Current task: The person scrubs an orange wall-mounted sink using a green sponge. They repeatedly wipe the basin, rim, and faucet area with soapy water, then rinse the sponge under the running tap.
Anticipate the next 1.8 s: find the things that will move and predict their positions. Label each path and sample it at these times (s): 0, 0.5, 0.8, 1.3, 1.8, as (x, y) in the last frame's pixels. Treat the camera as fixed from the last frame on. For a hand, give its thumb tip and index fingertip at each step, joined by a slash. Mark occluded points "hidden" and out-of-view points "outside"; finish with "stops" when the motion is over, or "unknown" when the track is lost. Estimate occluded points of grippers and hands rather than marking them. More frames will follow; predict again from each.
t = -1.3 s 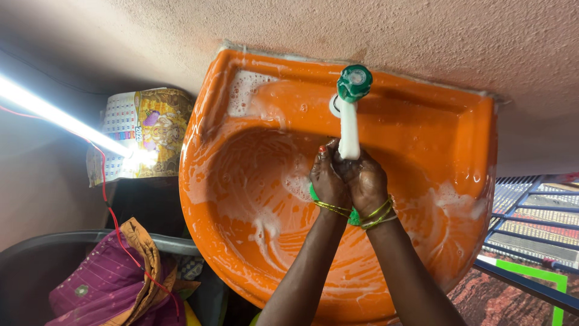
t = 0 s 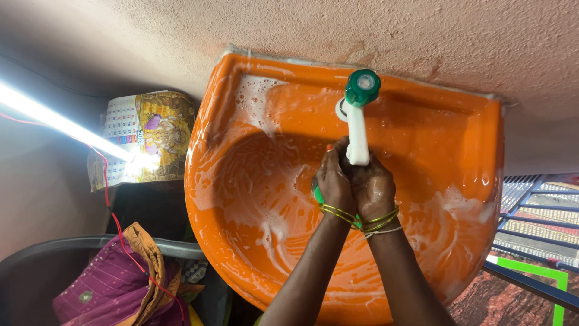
left hand: (330, 150)/(347, 143) (331, 147)/(346, 149) (339, 157)/(351, 153) (481, 185)/(486, 157) (327, 151)/(348, 145)
right hand: (370, 152)/(352, 148) (361, 153)/(345, 147) (370, 160)/(356, 156) (486, 169)/(475, 156) (374, 149)/(356, 144)

